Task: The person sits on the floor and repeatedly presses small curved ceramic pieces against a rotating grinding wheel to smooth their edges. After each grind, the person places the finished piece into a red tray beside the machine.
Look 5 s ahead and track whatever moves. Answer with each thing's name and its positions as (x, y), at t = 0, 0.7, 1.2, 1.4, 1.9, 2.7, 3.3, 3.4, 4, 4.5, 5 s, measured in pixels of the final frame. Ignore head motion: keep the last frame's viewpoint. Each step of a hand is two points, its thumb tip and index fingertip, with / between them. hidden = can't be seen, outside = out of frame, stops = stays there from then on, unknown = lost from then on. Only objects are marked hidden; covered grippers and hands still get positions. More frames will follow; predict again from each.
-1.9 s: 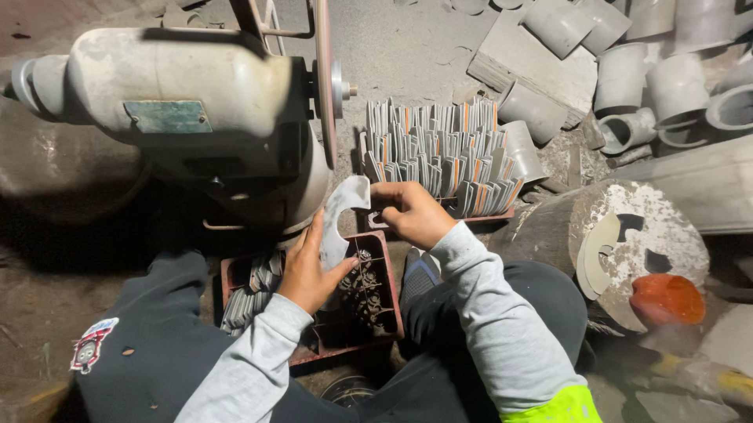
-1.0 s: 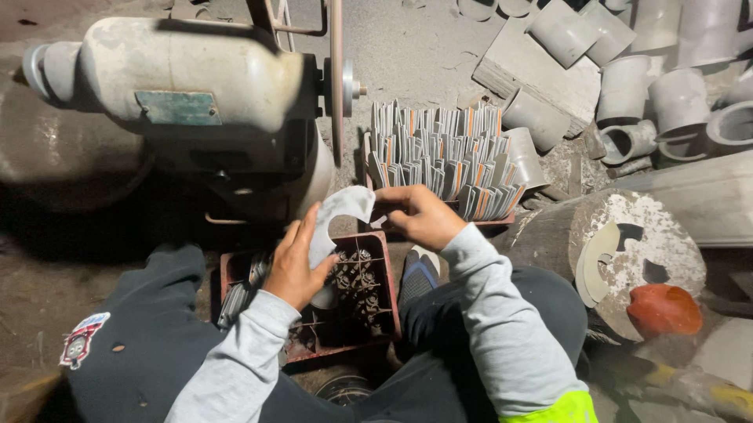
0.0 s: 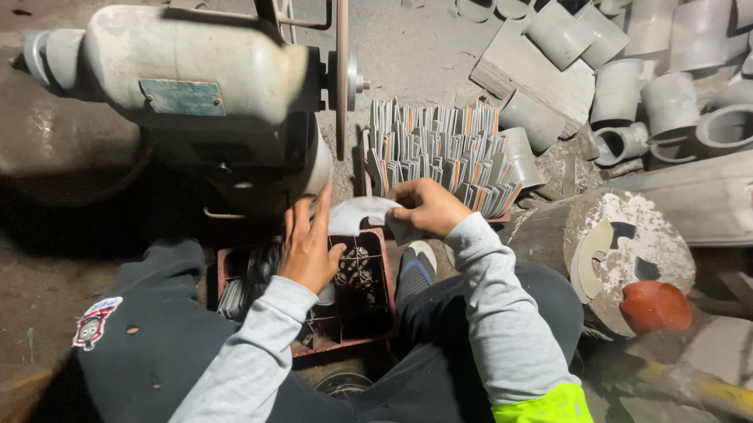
curved gray flat piece: (356, 210) (354, 160) (347, 192) (369, 234) (353, 271) (375, 284) stops
curved gray flat piece: hidden hidden hidden (291, 276) (291, 276) (282, 283) (389, 185) (395, 159) (373, 157) (366, 168) (369, 144)
left hand: (340, 248)/(325, 187) (359, 211)/(365, 192) (352, 252)/(359, 227) (354, 288)/(347, 250) (314, 260)/(293, 223) (309, 252)/(294, 222) (365, 241)/(371, 238) (362, 231)/(365, 217) (357, 234)/(359, 217) (358, 231)/(360, 217) (358, 228)/(362, 214)
right hand: (390, 216)/(383, 209) (368, 182)/(356, 143) (371, 213)/(350, 176) (365, 222)/(366, 202) (367, 258)/(366, 252) (313, 299)/(317, 270) (386, 178)/(393, 141) (377, 167)/(386, 132) (370, 183)/(355, 150) (370, 183)/(354, 147) (364, 179)/(354, 147)

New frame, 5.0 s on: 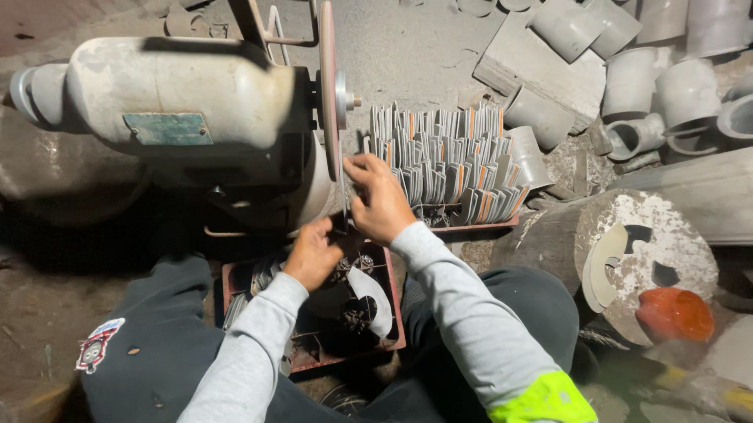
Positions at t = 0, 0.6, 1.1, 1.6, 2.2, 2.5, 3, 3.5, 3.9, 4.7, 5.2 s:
curved gray flat piece: (342, 188) (335, 203) (342, 185) (349, 215) (348, 184) (363, 250) (349, 180) (362, 236) (373, 257) (344, 169) (342, 236)
left hand: (355, 244)/(359, 228) (353, 237)/(356, 225) (350, 232)/(357, 228) (355, 255)/(355, 230) (351, 225)/(355, 215) (348, 267)/(325, 230) (351, 210)/(354, 201) (351, 265)/(357, 248) (389, 299)/(364, 271) (358, 207)/(347, 187) (365, 271)/(353, 232)
right hand: (359, 195)/(347, 161) (364, 194)/(347, 157) (358, 191)/(347, 154) (376, 210)/(356, 176) (359, 193)/(347, 145) (393, 238)/(366, 214) (362, 183)/(346, 139) (365, 233)/(349, 179) (384, 254)/(373, 214) (367, 171)/(346, 138) (371, 218)/(348, 190)

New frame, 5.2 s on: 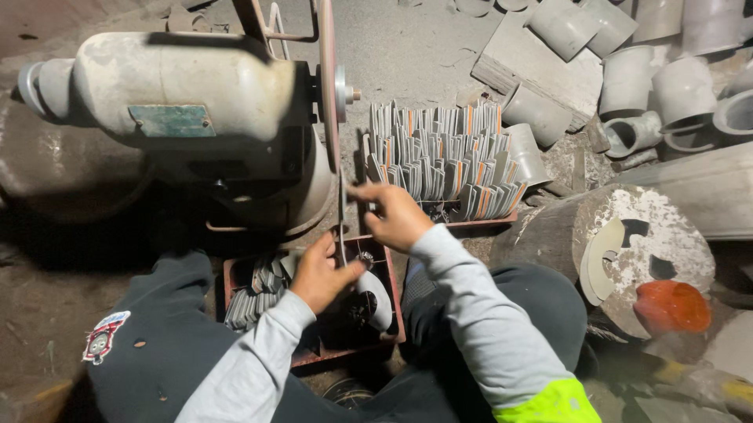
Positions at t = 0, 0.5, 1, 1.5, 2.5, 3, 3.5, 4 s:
curved gray flat piece: (341, 215) (343, 197) (369, 224) (350, 177) (356, 190) (346, 188) (344, 192) (345, 179)
left hand: (365, 265)/(353, 228) (363, 235)/(361, 212) (374, 282)/(380, 266) (352, 228)/(344, 199) (353, 251)/(345, 217) (353, 244)/(359, 221) (357, 251)/(361, 229) (349, 217)/(353, 203)
right hand: (371, 213)/(348, 185) (359, 183)/(348, 163) (375, 224)/(361, 205) (363, 174)/(355, 154) (376, 196)/(355, 175) (366, 194)/(348, 162) (368, 203)/(353, 171) (363, 179)/(350, 149)

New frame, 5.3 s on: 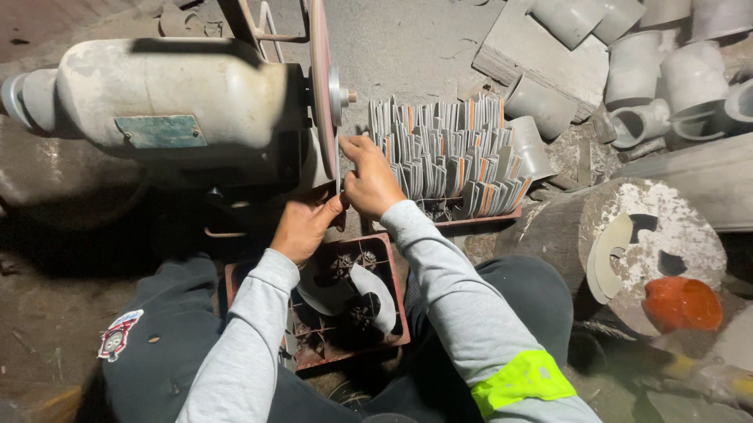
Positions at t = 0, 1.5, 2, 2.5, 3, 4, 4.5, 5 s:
curved gray flat piece: (338, 167) (339, 193) (333, 219) (339, 198) (341, 233) (338, 197) (343, 246) (375, 245)
left hand: (342, 201)/(344, 195) (339, 209)/(338, 187) (345, 273)/(316, 223) (340, 228)/(333, 201) (319, 280)/(314, 227) (337, 238)/(335, 202) (312, 283)/(327, 234) (296, 266)/(285, 227)
right hand: (354, 172)/(342, 137) (356, 179)/(340, 143) (390, 230)/(367, 212) (352, 191)/(338, 155) (384, 222)/(364, 219) (351, 190)/(340, 168) (372, 235)/(362, 232) (389, 255)/(389, 252)

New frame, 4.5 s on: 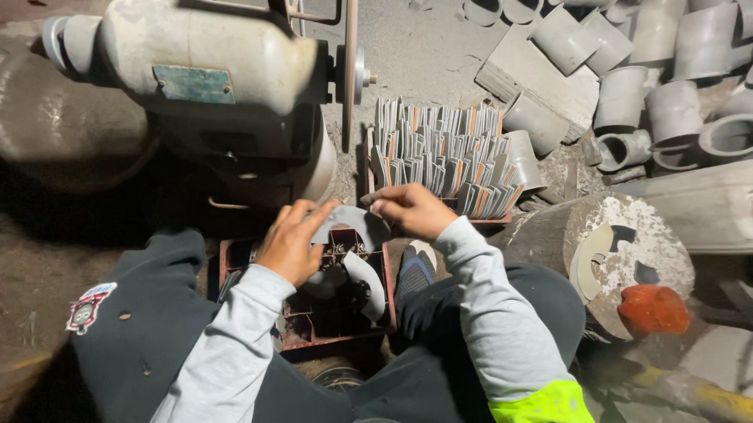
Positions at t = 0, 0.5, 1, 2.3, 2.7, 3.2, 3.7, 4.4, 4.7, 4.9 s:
curved gray flat piece: (349, 216) (373, 230) (353, 261) (373, 272) stops
curved gray flat piece: (320, 286) (320, 286) (320, 286) (347, 158) (348, 166) (357, 174) (348, 158) (362, 174) (349, 149) (349, 154)
left hand: (317, 247)/(337, 201) (304, 229)/(297, 191) (307, 244)/(300, 208) (353, 194)/(358, 185) (357, 212)/(358, 200) (355, 226)/(350, 195) (354, 200)/(358, 186) (359, 223)/(354, 193) (351, 181)/(355, 171) (353, 197)/(358, 185)
right hand: (378, 207)/(368, 206) (386, 239)/(387, 237) (350, 280)/(347, 257) (366, 153)/(359, 121) (373, 168)/(357, 137) (377, 173)/(363, 148) (369, 150)/(357, 120) (380, 180)/(364, 152) (367, 149)/(358, 113) (366, 160)/(355, 122)

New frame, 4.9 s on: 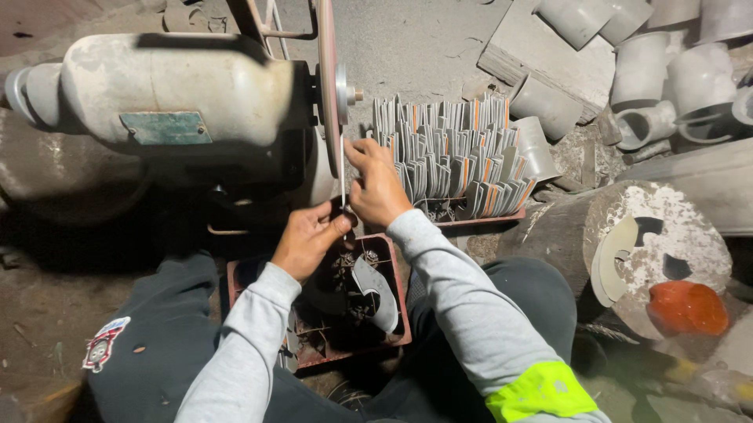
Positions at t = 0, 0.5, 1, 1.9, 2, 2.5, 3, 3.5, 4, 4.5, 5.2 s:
curved gray flat piece: (342, 173) (364, 204) (341, 164) (353, 184) (343, 178) (358, 203) (363, 230) (343, 177) (343, 199) (344, 191) (346, 227)
left hand: (349, 223)/(354, 207) (352, 263)/(334, 223) (348, 198)/(352, 195) (359, 242)/(357, 214) (351, 221)/(356, 207) (362, 265)/(360, 239) (376, 298)/(347, 215) (361, 215)/(341, 186) (368, 260)/(365, 216) (366, 250)/(362, 207) (356, 295)/(329, 228)
right hand: (360, 181)/(344, 142) (386, 215)/(363, 190) (360, 168)/(346, 129) (373, 204)/(353, 163) (363, 190)/(347, 144) (374, 239)/(354, 190) (401, 214)/(394, 190) (363, 172)/(346, 136) (370, 207)/(348, 169) (369, 195)/(348, 162) (380, 231)/(357, 207)

